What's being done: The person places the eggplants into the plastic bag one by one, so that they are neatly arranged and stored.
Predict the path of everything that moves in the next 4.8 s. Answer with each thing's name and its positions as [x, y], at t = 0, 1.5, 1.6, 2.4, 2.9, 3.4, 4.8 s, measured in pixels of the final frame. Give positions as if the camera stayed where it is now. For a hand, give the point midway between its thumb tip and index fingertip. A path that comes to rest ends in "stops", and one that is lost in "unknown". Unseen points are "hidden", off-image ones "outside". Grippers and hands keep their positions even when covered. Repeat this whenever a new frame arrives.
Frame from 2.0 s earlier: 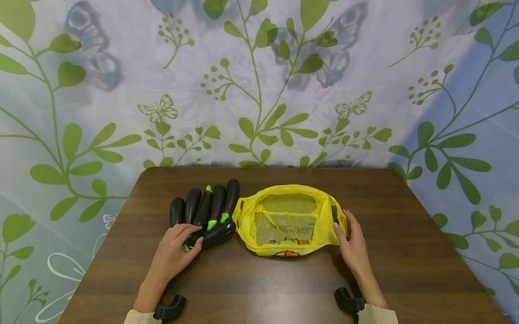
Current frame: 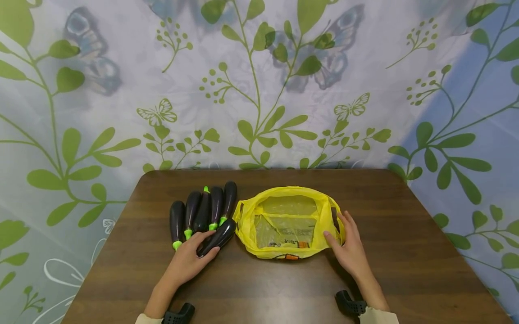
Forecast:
dark purple eggplant with green stem: [217, 238] [217, 236] [216, 236] [217, 232] [223, 229] [231, 222] [251, 221]
left hand: [221, 242] [219, 240] [218, 238] [217, 236] [223, 231] [231, 224] [253, 222]
right hand: [335, 223] [326, 231] stops

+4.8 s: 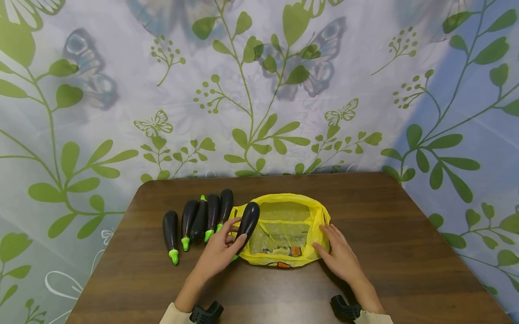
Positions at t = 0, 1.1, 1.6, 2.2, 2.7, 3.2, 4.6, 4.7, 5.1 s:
dark purple eggplant with green stem: [247, 227] [257, 225] [263, 224] [268, 223] [276, 224] [282, 226] [295, 224] [296, 224] [300, 228]
left hand: [248, 228] [259, 225] [266, 223] [271, 223] [278, 224] [283, 225] [298, 225] [298, 225] [302, 227]

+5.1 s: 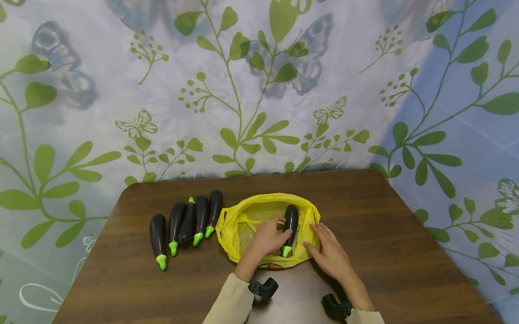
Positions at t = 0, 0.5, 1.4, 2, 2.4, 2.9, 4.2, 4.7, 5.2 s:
left hand: [292, 227] [295, 224] [296, 228] [294, 229] [296, 230] [300, 239] [301, 236] [302, 234] [301, 232]

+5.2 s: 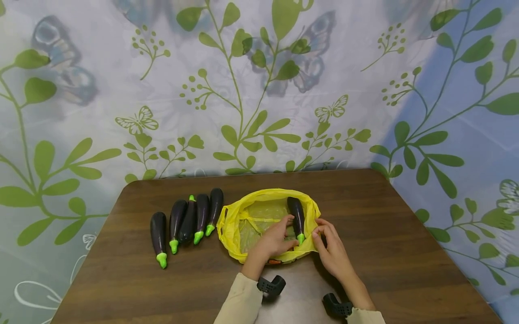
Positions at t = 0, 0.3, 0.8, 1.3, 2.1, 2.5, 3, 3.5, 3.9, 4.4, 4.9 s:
left hand: [302, 230] [303, 230] [304, 231] [303, 232] [303, 226] [305, 226] [302, 224] [301, 224] [300, 224] [298, 222] [293, 220]

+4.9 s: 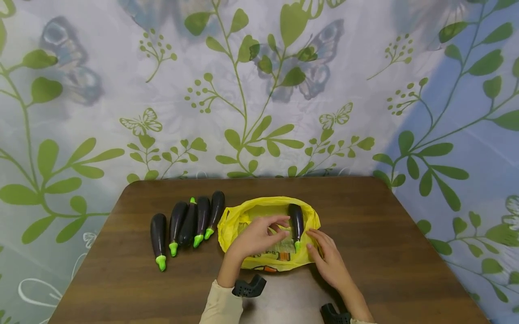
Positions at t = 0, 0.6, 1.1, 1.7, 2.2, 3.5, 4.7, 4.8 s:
left hand: [294, 227] [287, 224] [283, 219] [274, 215] [273, 213] [246, 209] [227, 205] [226, 205]

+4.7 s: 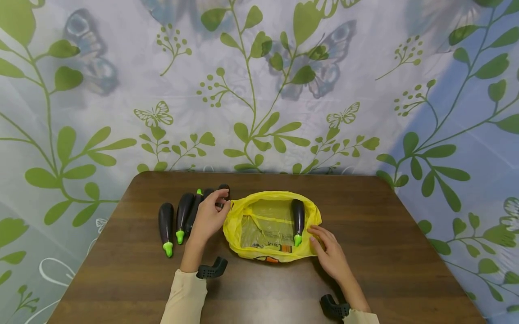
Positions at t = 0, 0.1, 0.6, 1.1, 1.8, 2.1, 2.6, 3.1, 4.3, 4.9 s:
left hand: [233, 197] [232, 197] [229, 199] [226, 202] [223, 204] stops

